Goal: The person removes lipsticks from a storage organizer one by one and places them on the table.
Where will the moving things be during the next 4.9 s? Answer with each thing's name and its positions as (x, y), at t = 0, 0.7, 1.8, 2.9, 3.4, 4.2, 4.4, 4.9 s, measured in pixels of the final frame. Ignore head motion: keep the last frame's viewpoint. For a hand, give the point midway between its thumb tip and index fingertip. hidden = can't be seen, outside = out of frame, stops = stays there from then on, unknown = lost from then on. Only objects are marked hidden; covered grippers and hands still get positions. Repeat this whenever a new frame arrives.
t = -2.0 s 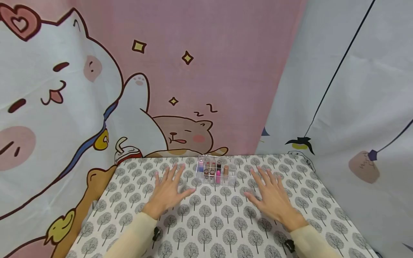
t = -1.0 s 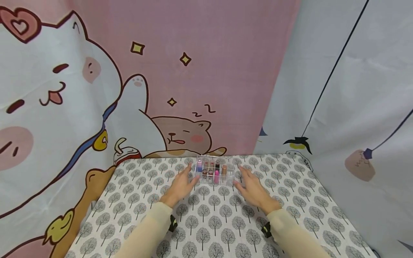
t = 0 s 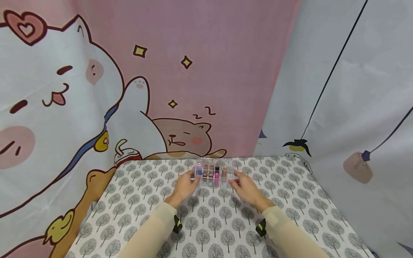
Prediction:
clear plastic lipstick organizer: (215, 173) (214, 179) (212, 191) (214, 200) stops
rose-gold lipstick: (225, 173) (223, 177) (223, 189) (225, 198) stops
bright pink lipstick: (217, 179) (216, 184) (214, 197) (217, 207) stops
black lipstick: (217, 168) (215, 174) (214, 185) (216, 193) stops
left hand: (202, 174) (199, 182) (196, 187) (197, 196) (204, 195) stops
right hand: (236, 175) (238, 180) (238, 186) (241, 193) (235, 190) (227, 196) stops

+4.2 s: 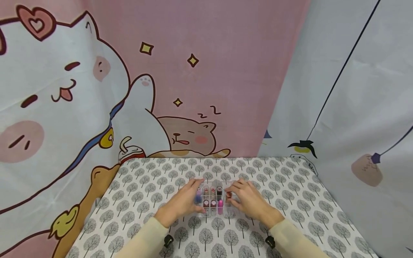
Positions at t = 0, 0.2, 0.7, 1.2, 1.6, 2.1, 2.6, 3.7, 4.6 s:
rose-gold lipstick: (228, 196) (229, 196) (228, 196) (228, 196) (228, 194) (231, 185) (241, 178) (252, 176) (251, 181)
right hand: (231, 196) (231, 196) (230, 196) (231, 193) (231, 191) (236, 182) (246, 174) (258, 173) (256, 178)

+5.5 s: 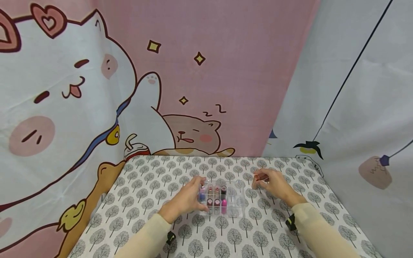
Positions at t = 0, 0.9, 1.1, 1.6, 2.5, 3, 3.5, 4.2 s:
right hand: (260, 179) (263, 179) (262, 178) (260, 177) (249, 184) (242, 190) (235, 196) (229, 204)

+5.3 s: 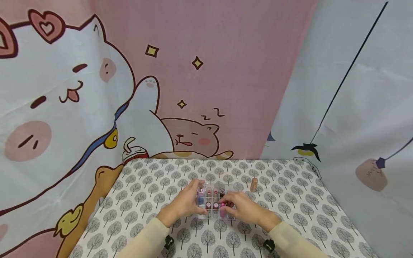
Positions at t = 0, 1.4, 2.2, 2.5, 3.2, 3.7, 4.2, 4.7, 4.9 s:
bright pink lipstick: (223, 209) (224, 204) (233, 194) (236, 189) (254, 180) (264, 177) (267, 177) (266, 179) (264, 181)
right hand: (224, 207) (226, 198) (235, 189) (240, 185) (259, 175) (269, 172) (272, 171) (271, 174) (269, 175)

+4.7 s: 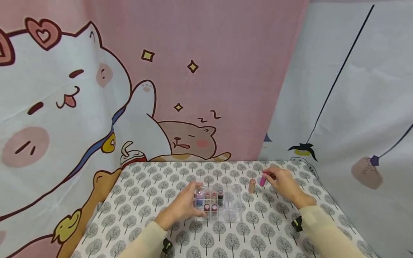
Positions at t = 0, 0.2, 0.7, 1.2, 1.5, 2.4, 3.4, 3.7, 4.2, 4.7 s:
right hand: (268, 174) (267, 176) (265, 180) (263, 182) (263, 182) (261, 176) (234, 187) (230, 192) (225, 193) (224, 195)

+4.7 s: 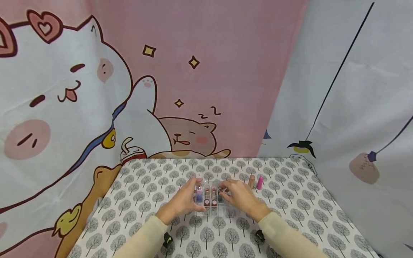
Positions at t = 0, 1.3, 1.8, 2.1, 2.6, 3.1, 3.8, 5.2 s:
black lipstick: (220, 194) (220, 192) (221, 189) (223, 186) (231, 184) (241, 179) (253, 174) (269, 176)
right hand: (224, 191) (225, 189) (227, 184) (228, 182) (237, 178) (248, 173) (261, 169) (277, 169)

